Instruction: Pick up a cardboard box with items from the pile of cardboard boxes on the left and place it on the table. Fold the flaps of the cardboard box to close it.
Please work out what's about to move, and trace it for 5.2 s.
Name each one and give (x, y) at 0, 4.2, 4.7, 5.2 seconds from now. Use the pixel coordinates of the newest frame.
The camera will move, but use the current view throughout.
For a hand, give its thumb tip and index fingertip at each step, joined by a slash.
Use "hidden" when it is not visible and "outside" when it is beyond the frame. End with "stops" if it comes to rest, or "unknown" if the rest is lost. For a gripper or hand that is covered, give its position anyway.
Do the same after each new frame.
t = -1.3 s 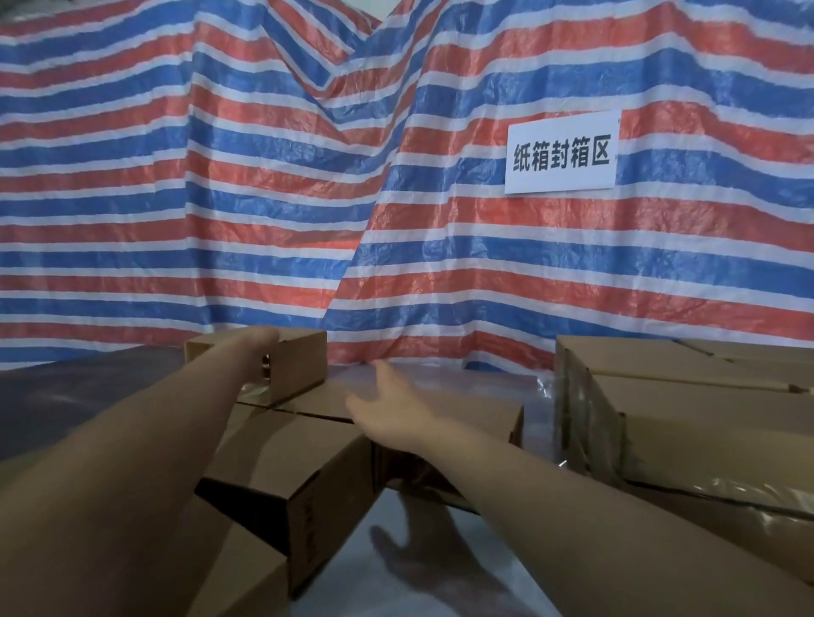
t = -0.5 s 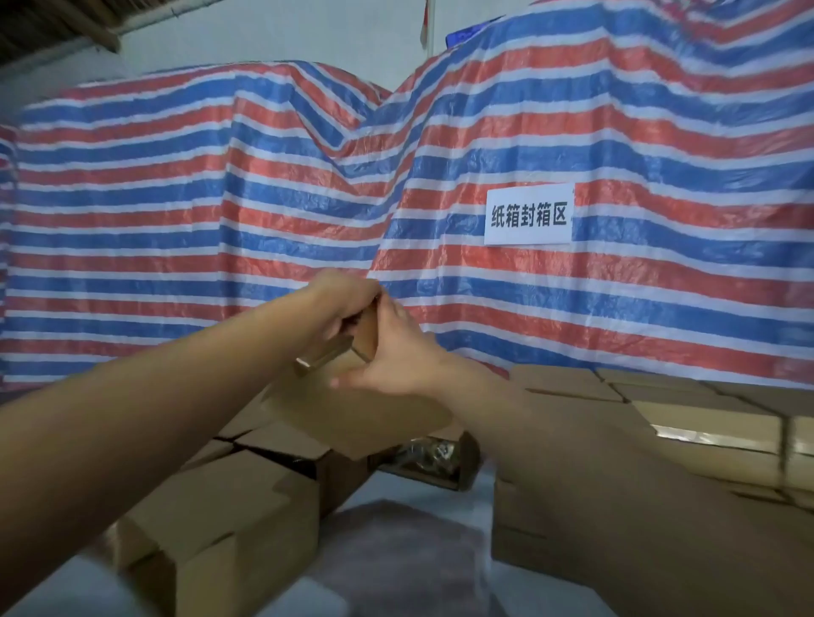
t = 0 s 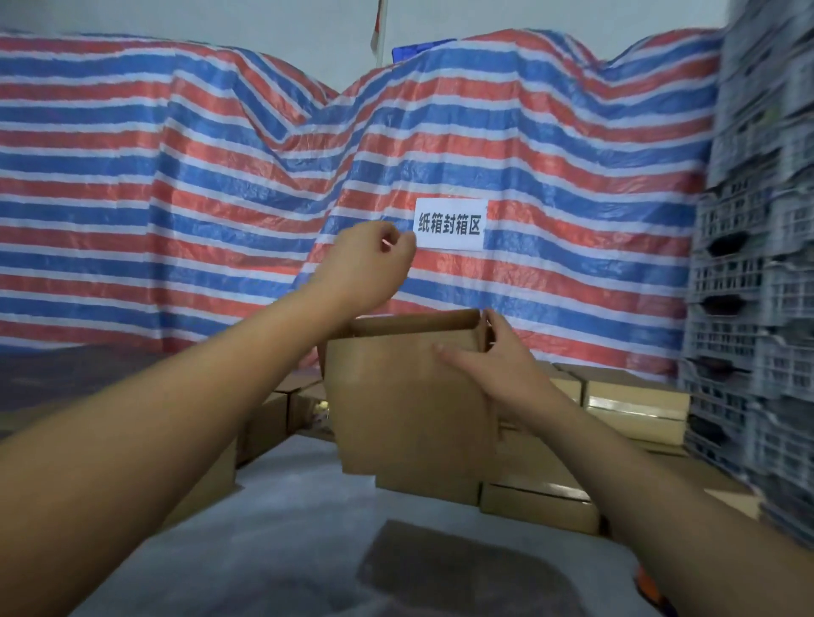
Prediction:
brown cardboard box: (410, 397) (501, 541) stops
left hand: (412, 231)/(406, 259) (436, 467)/(426, 463) unknown
right hand: (433, 339)/(457, 310) (585, 459)/(546, 485) unknown

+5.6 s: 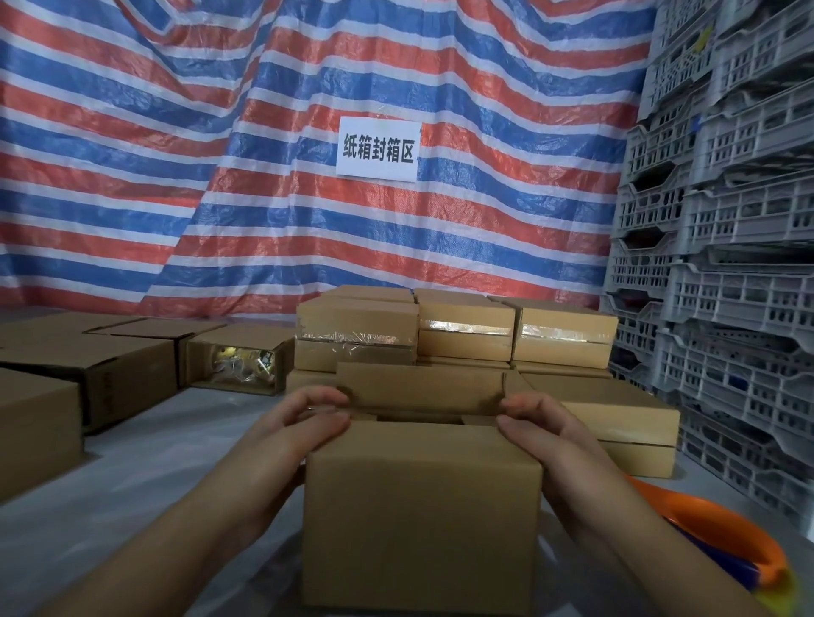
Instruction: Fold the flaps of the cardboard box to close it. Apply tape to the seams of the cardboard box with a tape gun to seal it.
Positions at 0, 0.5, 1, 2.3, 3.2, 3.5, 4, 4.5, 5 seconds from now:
brown cardboard box: (421, 496) (423, 500) (421, 506) (424, 524) stops
orange and blue tape gun: (710, 537) (710, 537) (710, 537) (651, 502) (452, 371) (449, 375) (469, 374) (427, 382) (393, 392)
left hand: (350, 421)/(358, 404) (346, 414)/(326, 340) (352, 406)/(365, 418) (483, 444)/(476, 422) (350, 320)/(384, 376) (373, 343)/(391, 355) (325, 368)/(340, 367) (289, 405)/(298, 416) (287, 431)/(298, 439)
right hand: (495, 422)/(489, 404) (498, 433)/(509, 356) (498, 425)/(491, 396) (598, 452)/(644, 498) (442, 304)/(433, 341) (438, 306)/(429, 346) (434, 316)/(443, 359) (379, 334)/(410, 374) (362, 350)/(402, 387)

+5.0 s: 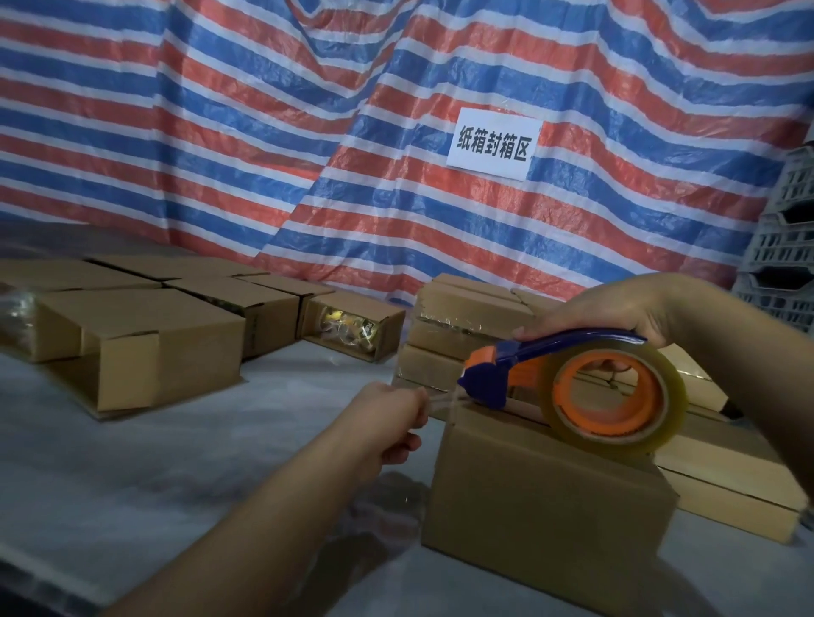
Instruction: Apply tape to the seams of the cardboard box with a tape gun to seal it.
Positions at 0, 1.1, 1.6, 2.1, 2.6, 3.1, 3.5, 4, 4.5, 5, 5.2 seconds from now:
brown cardboard box: (544, 509) (552, 509) (546, 502) (547, 502) (546, 506) (526, 491) (526, 492) (529, 491) (531, 494) (536, 502) (524, 496)
orange and blue tape gun: (585, 385) (586, 387) (654, 421) (722, 456) outside (809, 525) outside (799, 557) (788, 594) outside outside
left hand: (421, 397)/(427, 406) (482, 402)/(494, 401) (515, 423)/(493, 373) (545, 417)/(507, 379) (624, 497)/(572, 403) (724, 538)/(673, 415) (711, 536)/(690, 437) (714, 537)/(695, 452) (728, 550)/(698, 467) (689, 435)/(679, 379) (668, 406)/(652, 366)

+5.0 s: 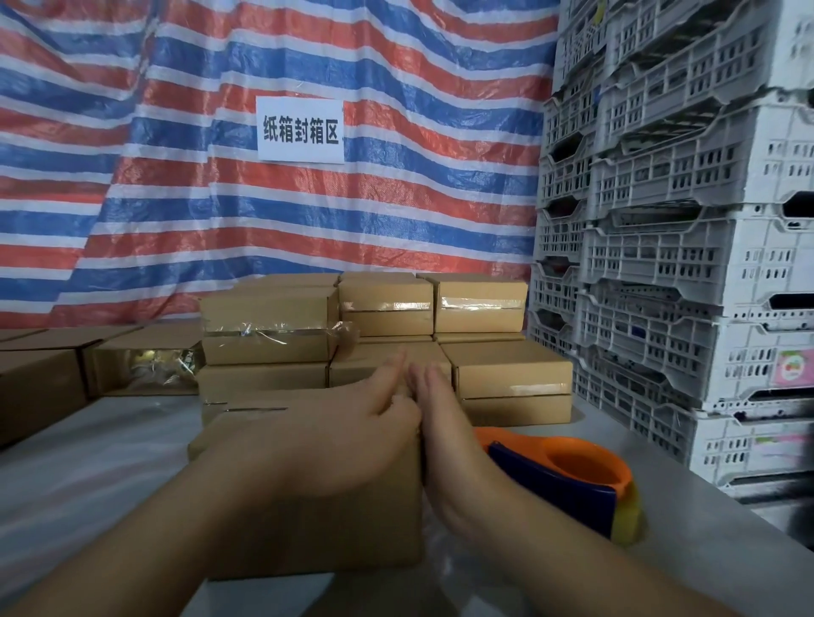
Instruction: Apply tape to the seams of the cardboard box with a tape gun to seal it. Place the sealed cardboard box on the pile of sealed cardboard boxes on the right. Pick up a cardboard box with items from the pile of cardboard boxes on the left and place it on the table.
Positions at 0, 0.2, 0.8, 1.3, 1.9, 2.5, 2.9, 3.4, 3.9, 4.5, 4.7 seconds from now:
brown cardboard box: (312, 490) (308, 486) (310, 483) (338, 408) (399, 325) (392, 321) stops
left hand: (412, 375)/(411, 324) (396, 354)/(395, 319) (213, 427)/(230, 410) (241, 354)/(256, 357) (363, 323)/(348, 283) (359, 313)/(329, 281) (360, 312)/(330, 301) (250, 320)/(255, 325) (240, 440)/(248, 461) outside outside
right hand: (420, 363)/(378, 383) (411, 369)/(382, 383) (377, 443)/(409, 384) (396, 395)/(420, 353) (443, 292)/(435, 316) (441, 289)/(425, 291) (438, 278)/(419, 296) (416, 284)/(406, 303) (311, 441)/(300, 447) outside/(17, 359) outside

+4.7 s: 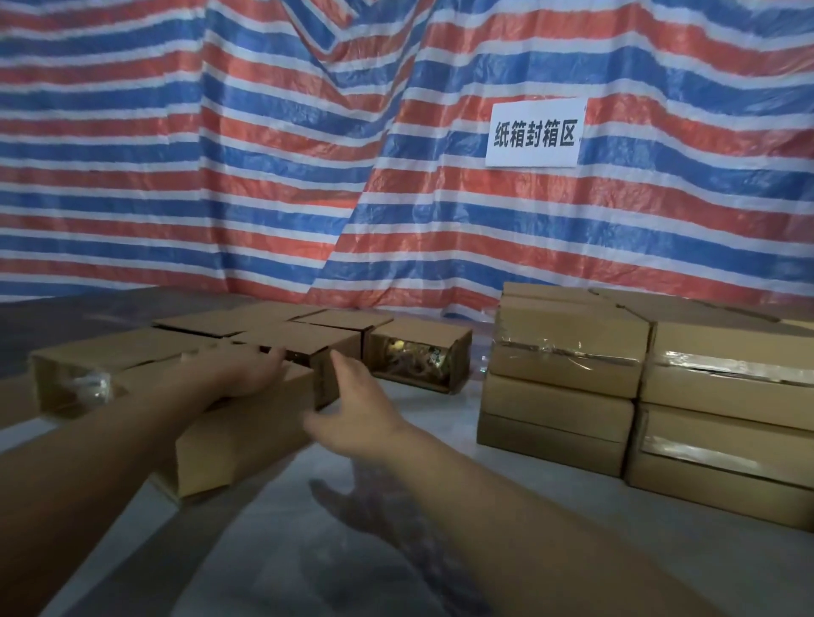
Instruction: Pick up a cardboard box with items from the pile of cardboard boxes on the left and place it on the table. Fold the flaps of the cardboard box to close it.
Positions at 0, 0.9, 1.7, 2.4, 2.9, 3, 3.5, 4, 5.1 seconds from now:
brown cardboard box: (223, 420) (227, 449) (735, 514) outside outside outside outside outside outside
left hand: (281, 344)/(254, 348) (240, 352)/(232, 364) (498, 328)/(525, 373) (591, 424)/(631, 455) unknown
right hand: (295, 414)/(331, 351) (234, 497)/(299, 385) (697, 391)/(668, 409) outside/(813, 478) unknown

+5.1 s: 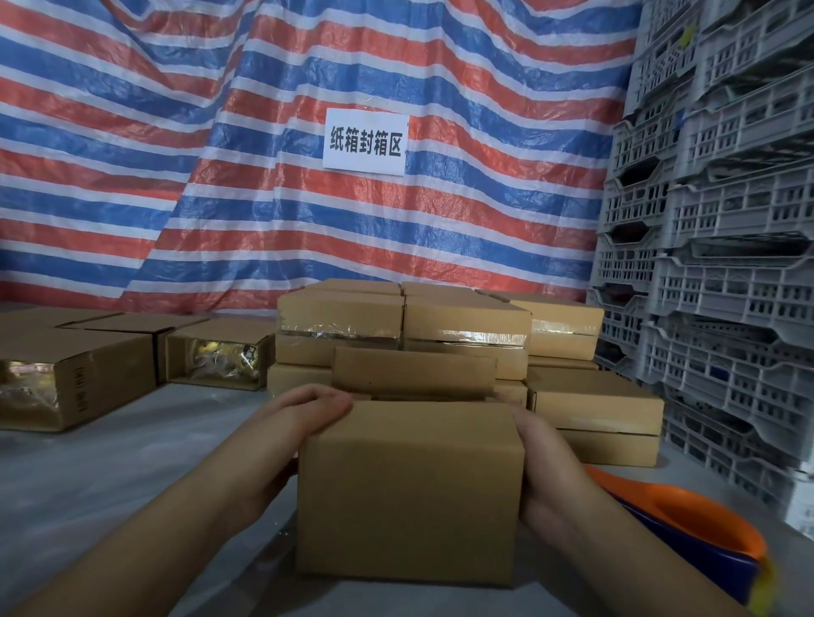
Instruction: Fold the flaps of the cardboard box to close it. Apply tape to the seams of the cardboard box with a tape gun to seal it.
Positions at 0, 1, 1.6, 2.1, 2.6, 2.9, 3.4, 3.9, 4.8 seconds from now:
brown cardboard box: (410, 477) (411, 487) (413, 490) (414, 494) (412, 495) (410, 502) (413, 490) stops
orange and blue tape gun: (687, 528) (687, 528) (687, 528) (668, 551) (623, 494) (575, 321) (448, 341) (436, 343) (477, 347)
left hand: (355, 404)/(365, 408) (345, 394)/(360, 395) (470, 457)/(446, 386) (466, 454)/(450, 383) (461, 449)/(441, 383) (429, 378)/(432, 392) (330, 290)/(389, 361) (357, 293)/(374, 314) (326, 352)/(335, 352)
right hand: (482, 396)/(457, 402) (471, 408)/(463, 402) (470, 405)/(465, 401) (572, 447)/(644, 488) (574, 461)/(631, 493) (564, 254)/(555, 317) (435, 271)/(435, 313) (415, 277)/(420, 325) (428, 298)/(448, 340)

